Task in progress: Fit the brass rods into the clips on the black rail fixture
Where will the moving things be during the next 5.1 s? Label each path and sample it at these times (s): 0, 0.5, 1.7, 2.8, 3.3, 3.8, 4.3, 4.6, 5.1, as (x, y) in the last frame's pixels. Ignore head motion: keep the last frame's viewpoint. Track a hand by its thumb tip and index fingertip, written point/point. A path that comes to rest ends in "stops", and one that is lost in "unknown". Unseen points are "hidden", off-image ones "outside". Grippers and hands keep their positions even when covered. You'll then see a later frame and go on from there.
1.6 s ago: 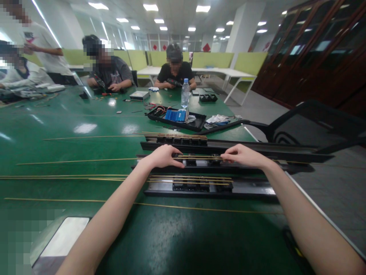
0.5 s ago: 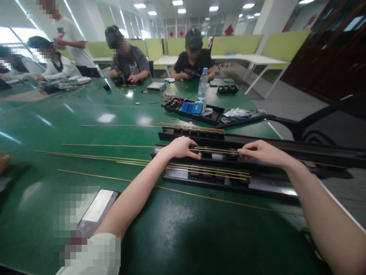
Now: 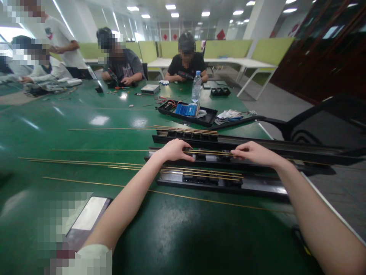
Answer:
right hand: (231, 153)/(236, 160) (232, 152)/(237, 161) (236, 152)/(240, 160) (237, 150)/(236, 152) (239, 150)/(238, 152) (231, 151)/(232, 156) stops

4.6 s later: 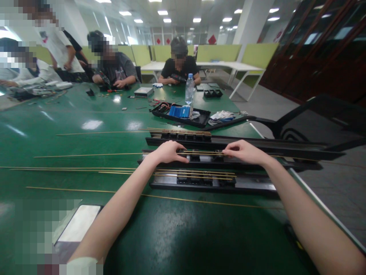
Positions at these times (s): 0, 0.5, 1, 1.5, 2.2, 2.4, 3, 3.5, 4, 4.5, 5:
right hand: (222, 152)/(225, 157) (223, 152)/(226, 158) (223, 152)/(227, 158) (224, 152)/(228, 158) (226, 152)/(229, 158) (228, 153)/(228, 157) (231, 156)/(227, 156) (225, 158)/(225, 160) (229, 155)/(225, 157) stops

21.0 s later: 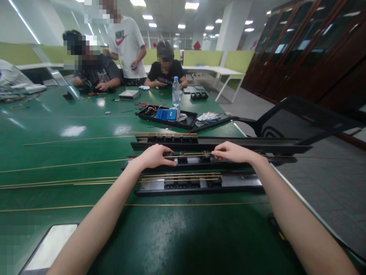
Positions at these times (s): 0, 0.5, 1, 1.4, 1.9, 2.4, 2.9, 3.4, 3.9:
left hand: (177, 165)/(173, 154) (177, 165)/(173, 154) (177, 165)/(174, 154) (177, 165)/(173, 154) (177, 165)/(174, 154) (183, 161)/(182, 151) (189, 161)/(193, 152) (189, 162)/(193, 156) (189, 163)/(193, 155)

